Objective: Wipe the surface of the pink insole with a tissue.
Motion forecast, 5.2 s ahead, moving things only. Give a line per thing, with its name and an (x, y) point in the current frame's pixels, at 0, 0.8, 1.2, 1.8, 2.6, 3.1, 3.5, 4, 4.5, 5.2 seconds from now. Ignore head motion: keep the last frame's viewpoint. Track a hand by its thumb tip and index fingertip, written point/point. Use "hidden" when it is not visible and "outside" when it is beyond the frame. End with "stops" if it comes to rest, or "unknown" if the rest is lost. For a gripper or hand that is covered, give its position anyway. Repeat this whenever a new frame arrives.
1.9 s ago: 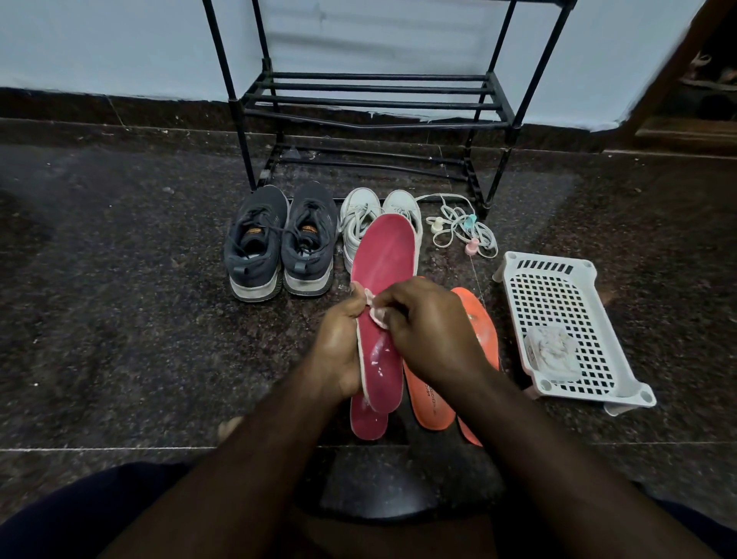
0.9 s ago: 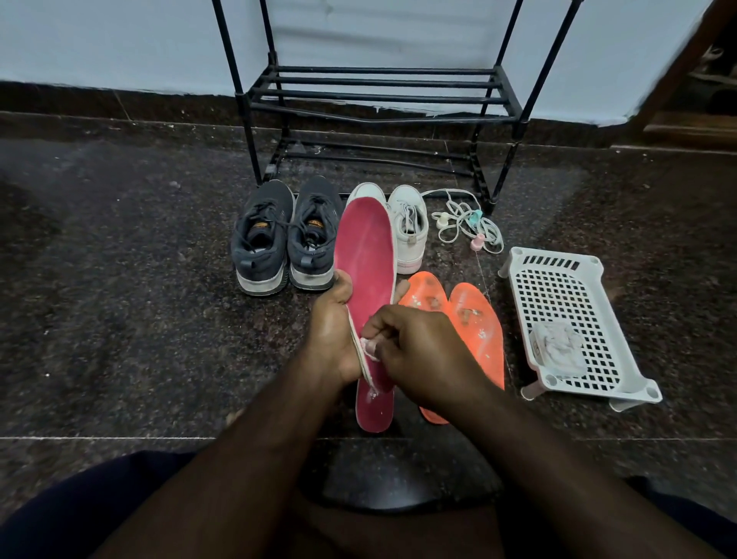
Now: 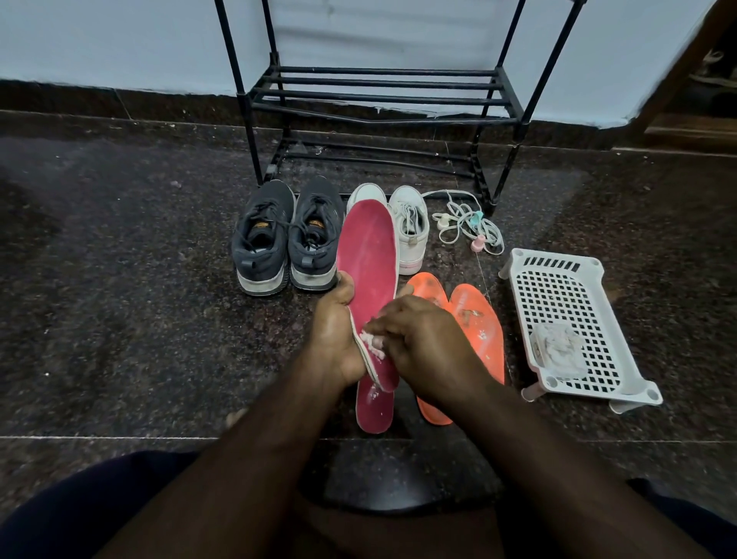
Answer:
pink insole: (372, 293) (370, 291) (368, 292) (375, 295) (373, 296) (378, 302) (382, 301) (394, 318) (394, 317) (405, 326)
crumpled white tissue: (372, 342) (371, 321) (384, 319) (374, 319) (390, 298) (410, 315) (422, 306) (421, 331) (419, 331) (433, 340)
left hand: (350, 265)/(412, 292) (345, 266)/(405, 290) (345, 268)/(399, 291) (350, 272)/(403, 292) (354, 268)/(402, 283) (358, 274)/(402, 291) (361, 275)/(401, 288) (387, 291)/(417, 300) (382, 291)/(416, 301) (402, 296)/(433, 300)
right hand: (381, 342)/(364, 330) (378, 321)/(373, 318) (390, 320)/(386, 306) (380, 325)/(374, 326) (395, 300)/(388, 289) (412, 310)/(405, 296) (421, 307)/(426, 295) (519, 308)/(512, 295) (569, 328)/(571, 330) (432, 285)/(425, 269)

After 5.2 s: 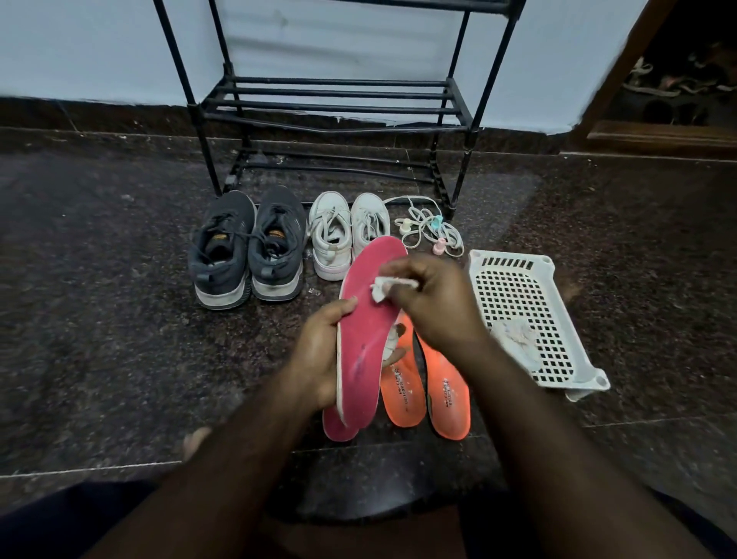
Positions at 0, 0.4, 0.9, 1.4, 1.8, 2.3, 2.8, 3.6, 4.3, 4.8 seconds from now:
pink insole: (364, 331) (363, 335) (366, 341) (358, 342) (365, 348) stops
crumpled white tissue: (387, 287) (369, 298) (367, 300) (361, 301) (379, 292) (363, 301) (388, 276) (362, 298) (372, 284) (363, 295)
left hand: (359, 302)/(390, 303) (342, 290)/(388, 302) (346, 296)/(393, 308) (334, 286)/(385, 298) (343, 289)/(388, 307) (350, 290)/(389, 308) (358, 294)/(388, 307) (351, 299)/(377, 311) (354, 300)/(377, 310) (357, 302)/(376, 311)
right hand: (387, 289)/(379, 274) (381, 296)/(372, 292) (373, 300)/(368, 297) (360, 301)/(353, 285) (385, 291)/(376, 285) (372, 301)/(361, 292) (386, 274)/(386, 268) (375, 300)/(362, 297) (389, 287)/(378, 280) (377, 298)/(365, 288)

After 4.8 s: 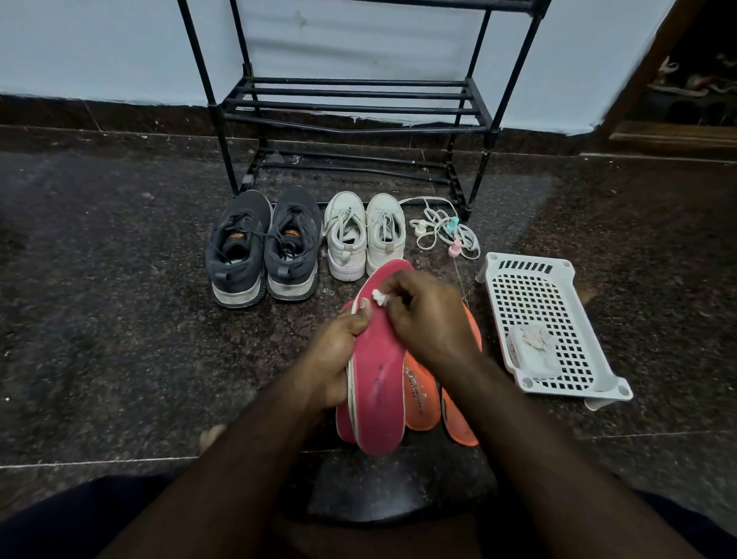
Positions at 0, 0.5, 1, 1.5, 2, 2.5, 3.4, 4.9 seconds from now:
crumpled white tissue: (380, 297) (388, 294) (385, 302) (381, 301) (357, 329) (357, 317) (363, 302) (398, 286)
left hand: (373, 305)/(392, 314) (370, 300)/(393, 308) (371, 301)/(392, 310) (365, 292)/(403, 309) (347, 284)/(393, 309) (349, 285)/(397, 302) (351, 286)/(395, 303) (363, 295)/(401, 308)
right hand: (395, 301)/(383, 291) (397, 297)/(388, 291) (402, 300)/(386, 295) (395, 302)/(379, 293) (362, 330)/(355, 325) (372, 312)/(367, 309) (377, 310)/(360, 304) (402, 291)/(395, 284)

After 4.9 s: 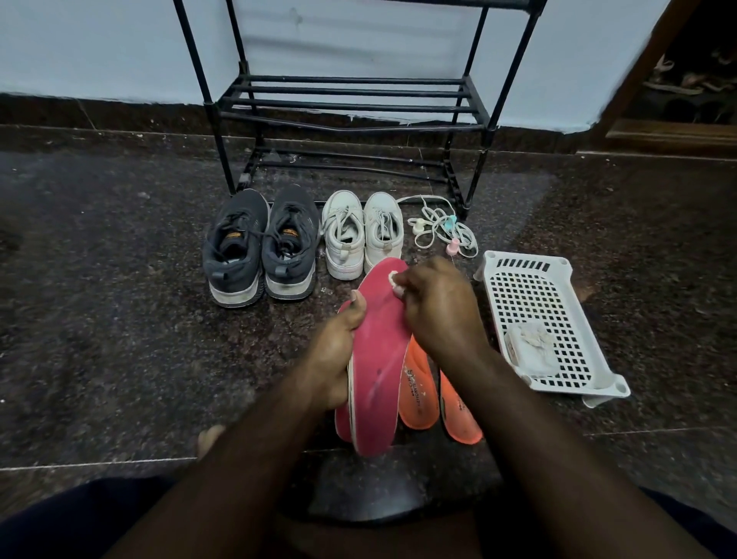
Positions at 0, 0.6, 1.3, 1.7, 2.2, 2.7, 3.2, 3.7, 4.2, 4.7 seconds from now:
pink insole: (378, 352) (363, 331) (354, 298) (344, 295) (337, 295) (338, 291) (335, 285) (350, 283) (352, 286) (342, 283)
crumpled white tissue: hidden hidden hidden hidden hidden hidden (323, 333) (333, 359) (344, 362) (340, 360)
crumpled white tissue: (396, 284) (374, 325) (364, 317) (357, 321) (362, 312) (348, 315) (355, 311) (361, 307) (355, 322) (407, 305)
left hand: (362, 293)/(400, 306) (336, 274)/(390, 293) (348, 281)/(384, 290) (330, 274)/(362, 280) (292, 264)/(358, 276) (294, 268)/(348, 281) (281, 271)/(332, 275) (352, 274)/(383, 295) (348, 285)/(393, 303) (331, 280)/(376, 290)
right hand: (400, 288)/(394, 282) (368, 323)/(367, 322) (367, 317)/(361, 308) (350, 322)/(349, 313) (359, 313)/(356, 300) (353, 337)/(345, 315) (358, 318)/(357, 299) (363, 311)/(359, 299) (365, 324)/(356, 329) (404, 301)/(396, 289)

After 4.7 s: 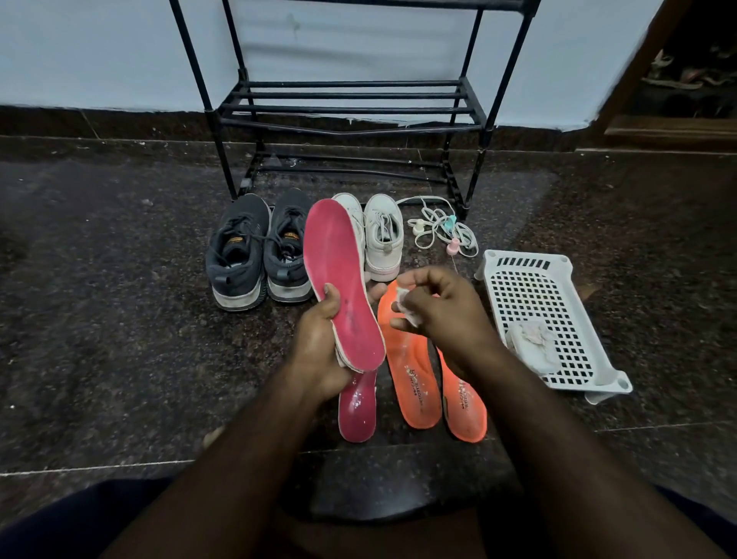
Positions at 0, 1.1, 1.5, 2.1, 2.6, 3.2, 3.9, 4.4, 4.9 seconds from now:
pink insole: (343, 285) (372, 305) (368, 300) (366, 294) (366, 296) (364, 296) (371, 299) (365, 300) (366, 304)
small white tissue wad: hidden hidden (470, 292) (369, 307) (366, 333) (365, 321) (363, 324) (368, 319) (368, 327)
left hand: (332, 282)/(377, 291) (367, 296)/(399, 307) (350, 283)/(397, 302) (350, 292)/(395, 304) (347, 290)/(400, 314) (346, 291)/(393, 305) (352, 294)/(394, 307) (347, 292)/(387, 307) (347, 293)/(384, 308)
right hand: (405, 301)/(396, 290) (532, 350)/(535, 342) (472, 300)/(459, 278) (379, 314)/(371, 307) (365, 336)/(352, 333) (376, 328)/(364, 317) (370, 328)/(362, 330) (374, 324)/(369, 322) (371, 332)/(365, 328)

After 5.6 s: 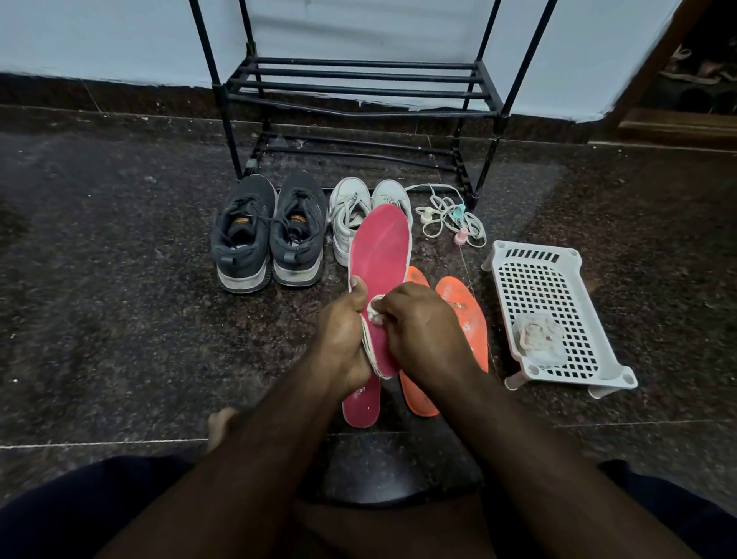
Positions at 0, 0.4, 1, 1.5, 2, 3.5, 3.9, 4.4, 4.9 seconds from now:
pink insole: (377, 288) (376, 290) (374, 283) (372, 287) (356, 273) (381, 304) (385, 307) (381, 310) (386, 325)
small white tissue wad: (375, 309) (373, 309) (372, 310) (369, 338) (374, 325) (390, 292) (387, 307) (381, 284) (386, 303)
left hand: (361, 275)/(394, 293) (361, 279)/(398, 295) (360, 276)/(400, 288) (353, 277)/(392, 292) (333, 264)/(378, 273) (379, 292)/(390, 287) (384, 295)/(396, 291) (372, 271)/(412, 282) (370, 278)/(411, 298)
right hand: (382, 320)/(376, 318) (380, 308)/(380, 312) (387, 319)/(370, 318) (384, 342)/(364, 345) (382, 329)/(372, 327) (407, 293)/(395, 287) (400, 311)/(387, 308) (395, 296)/(383, 288) (384, 306)/(377, 296)

